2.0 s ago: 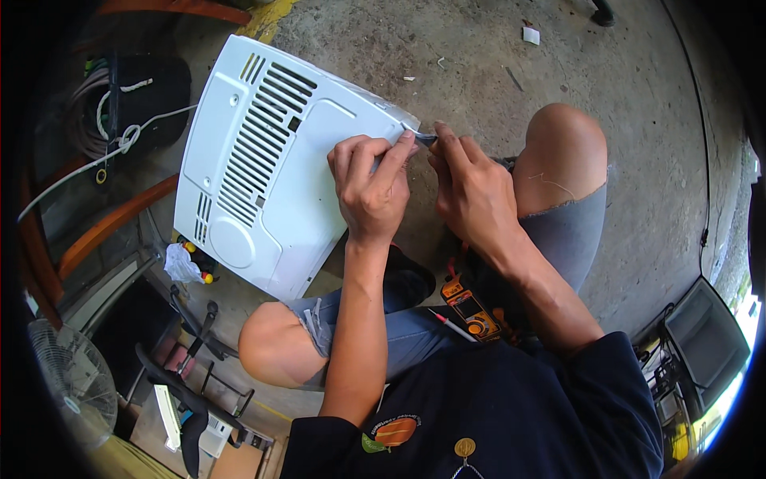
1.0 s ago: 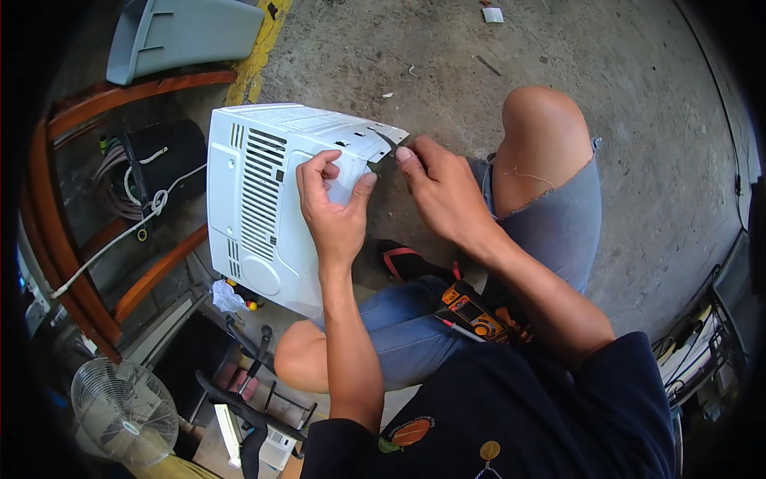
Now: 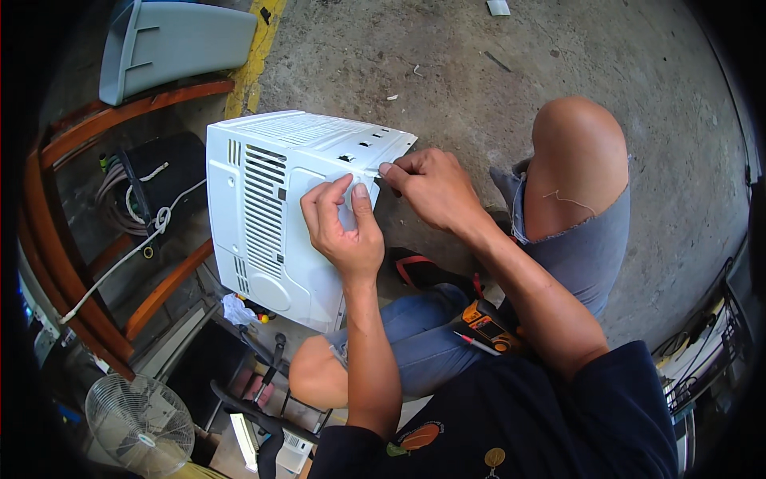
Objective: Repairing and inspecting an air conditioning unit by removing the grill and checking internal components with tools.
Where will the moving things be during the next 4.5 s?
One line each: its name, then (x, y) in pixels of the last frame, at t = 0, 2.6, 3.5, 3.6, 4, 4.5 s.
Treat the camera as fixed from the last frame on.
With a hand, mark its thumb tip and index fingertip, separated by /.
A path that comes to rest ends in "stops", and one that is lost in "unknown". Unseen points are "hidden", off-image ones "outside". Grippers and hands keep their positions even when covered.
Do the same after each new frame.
white vented air conditioner casing: (284, 210) hidden (283, 209) (278, 210) (280, 210) (280, 234)
wooden-handled curved knife: (382, 177) (382, 175) (411, 127) (416, 121) (441, 95) (390, 54)
right hand: (394, 173)/(411, 195) (393, 171)/(416, 195) (419, 129)/(412, 164) (424, 121)/(412, 157) (451, 99)/(431, 130) (390, 71)/(371, 71)

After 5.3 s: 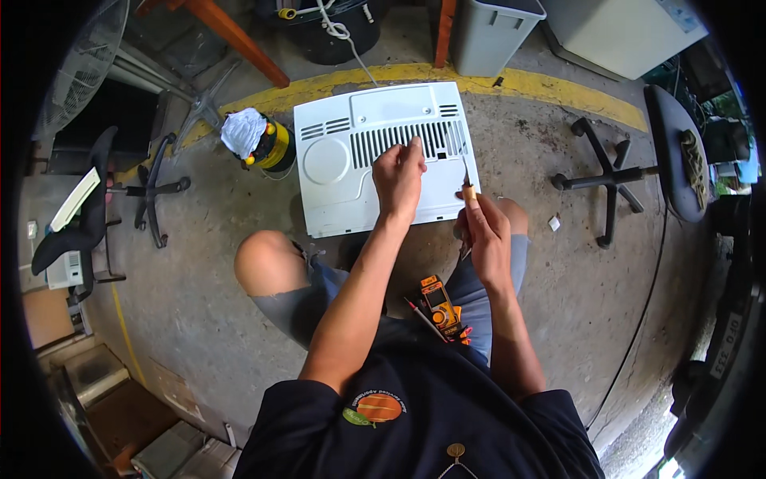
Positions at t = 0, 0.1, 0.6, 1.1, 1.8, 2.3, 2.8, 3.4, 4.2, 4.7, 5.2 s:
white vented air conditioner casing: (381, 158) (381, 158) (381, 158) (381, 158) (381, 158) (381, 158) (381, 158) (380, 160) (386, 152) (403, 120) (428, 99)
wooden-handled curved knife: (469, 194) (483, 190) (481, 205) (576, 224) (278, 167) (247, 152) (181, 56) outside hidden hidden hidden
left hand: (436, 145)/(425, 149) (449, 153)/(432, 150) (450, 136)/(439, 145) (376, 213)/(376, 214) (294, 166)/(299, 166) (202, 82)/(207, 82) outside outside (315, 221)/(324, 215) (375, 170)/(402, 151) (498, 155)/(513, 144)
right hand: (464, 203)/(459, 207) (473, 202)/(474, 200) (479, 222)/(484, 205) (566, 233)/(572, 212) (470, 204)/(467, 176) (521, 223)/(523, 213) (514, 228)/(521, 216) (476, 222)/(486, 209) (495, 202)/(482, 168) (545, 178)/(541, 152) (509, 199)/(505, 195)

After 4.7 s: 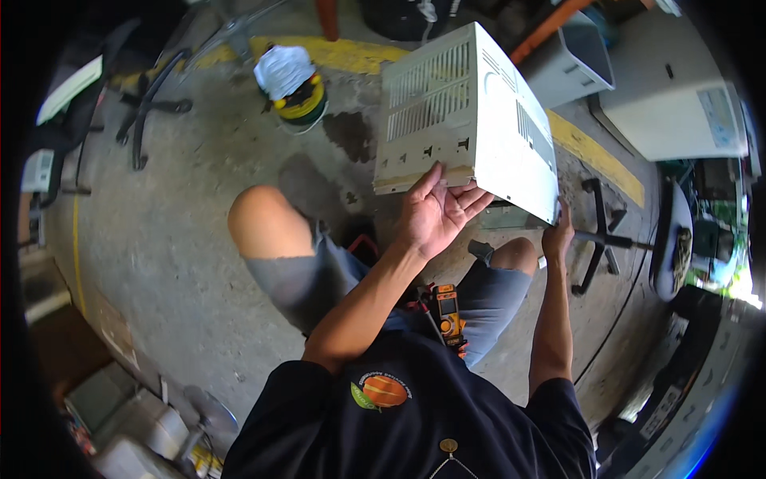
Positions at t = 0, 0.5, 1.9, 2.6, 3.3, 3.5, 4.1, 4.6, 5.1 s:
white vented air conditioner casing: (467, 126) (498, 117) (391, 116) (438, 136) (424, 139) (403, 138) (415, 138) stops
left hand: (434, 166)/(469, 159) (567, 204)/(575, 198) (472, 181)/(470, 149) (521, 195)/(525, 182) (480, 184)/(480, 170) (479, 206)/(479, 189) (278, 129)/(283, 117) outside unknown
right hand: (555, 222)/(560, 198) (514, 228)/(511, 223) (415, 207)/(415, 213) (443, 204)/(442, 211) (451, 183)/(452, 180) (485, 174)/(486, 166) (529, 254)/(514, 247) (531, 320)/(516, 310) (511, 343)/(505, 332)

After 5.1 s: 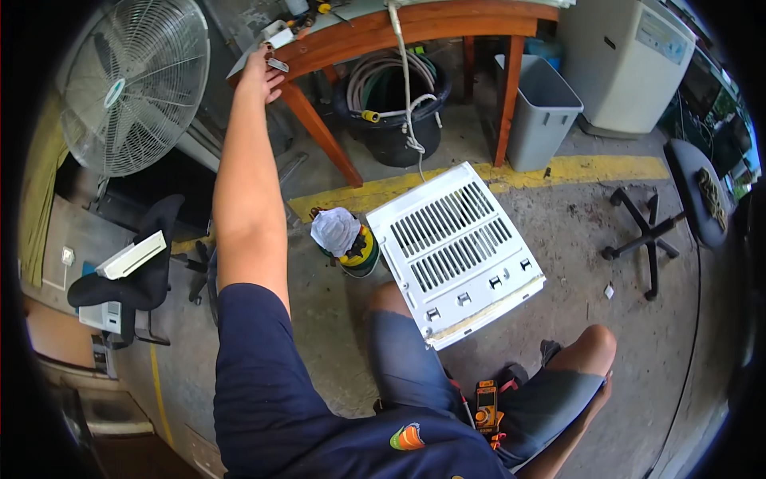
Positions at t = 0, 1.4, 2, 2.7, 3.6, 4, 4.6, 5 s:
wooden-handled curved knife: (283, 37) (581, 310) (497, 335) stops
left hand: (252, 49)/(251, 45) (509, 349)/(516, 336) (460, 325)/(474, 320) (462, 325)/(474, 322) (462, 326)/(470, 326) (461, 325)/(466, 329) (464, 326)/(469, 327) (466, 327)/(472, 326)
right hand: (606, 373)/(598, 367) (560, 319)/(554, 307) (497, 352)/(497, 326) (492, 352)/(491, 329) (493, 353)/(491, 328) (492, 354)/(489, 329) (493, 354)/(491, 326) (497, 351)/(494, 325)

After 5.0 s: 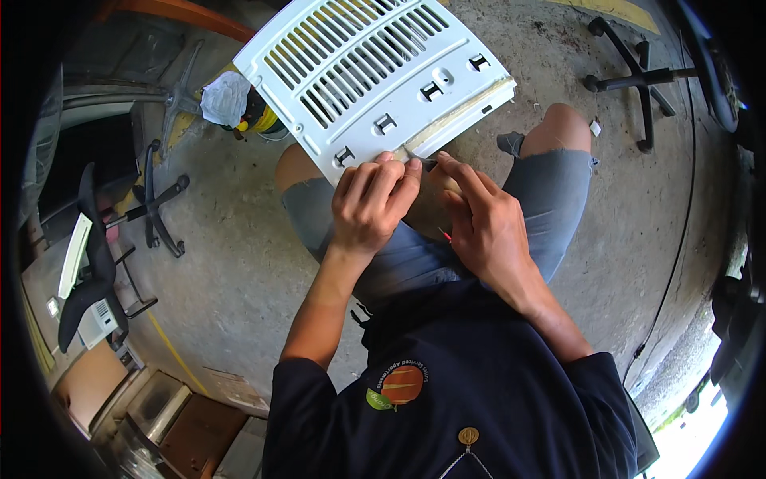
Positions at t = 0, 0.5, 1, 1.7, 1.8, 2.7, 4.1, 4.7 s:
wooden-handled curved knife: (444, 177) (455, 166) (468, 161) (476, 145) (476, 144) (474, 147) (543, 163) (505, 157)
left hand: (404, 168)/(411, 166) (402, 174)/(425, 156) (401, 171)/(434, 143) (396, 166)/(441, 124) (397, 166)/(436, 127) (412, 123)/(407, 124) unknown
right hand: (455, 200)/(443, 161) (474, 191)/(459, 158) (479, 181)/(468, 148) (483, 165)/(479, 133) (482, 162)/(480, 132) (473, 160)/(467, 138) (538, 185)/(542, 159) (504, 181)/(503, 159)

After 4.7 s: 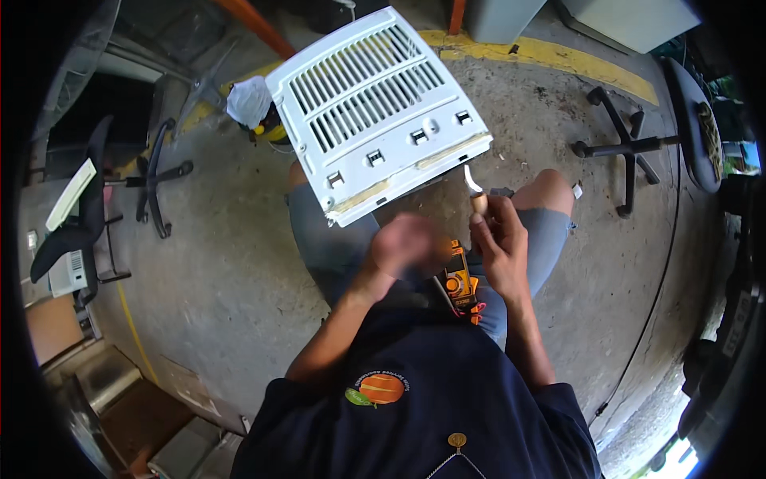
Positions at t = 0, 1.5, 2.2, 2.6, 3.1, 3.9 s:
wooden-handled curved knife: (479, 201) (424, 201) (424, 202) (424, 203) (433, 200) (440, 205)
left hand: (421, 237)/(428, 221) (408, 197)/(400, 175) (409, 196)/(399, 175) (410, 197)/(400, 176) (409, 195)/(396, 173) (408, 200)/(400, 185)
right hand: (475, 222)/(477, 203) (432, 222)/(429, 219) (433, 225)/(427, 214) (427, 221)/(422, 200) (434, 217)/(433, 194) (443, 223)/(441, 207)

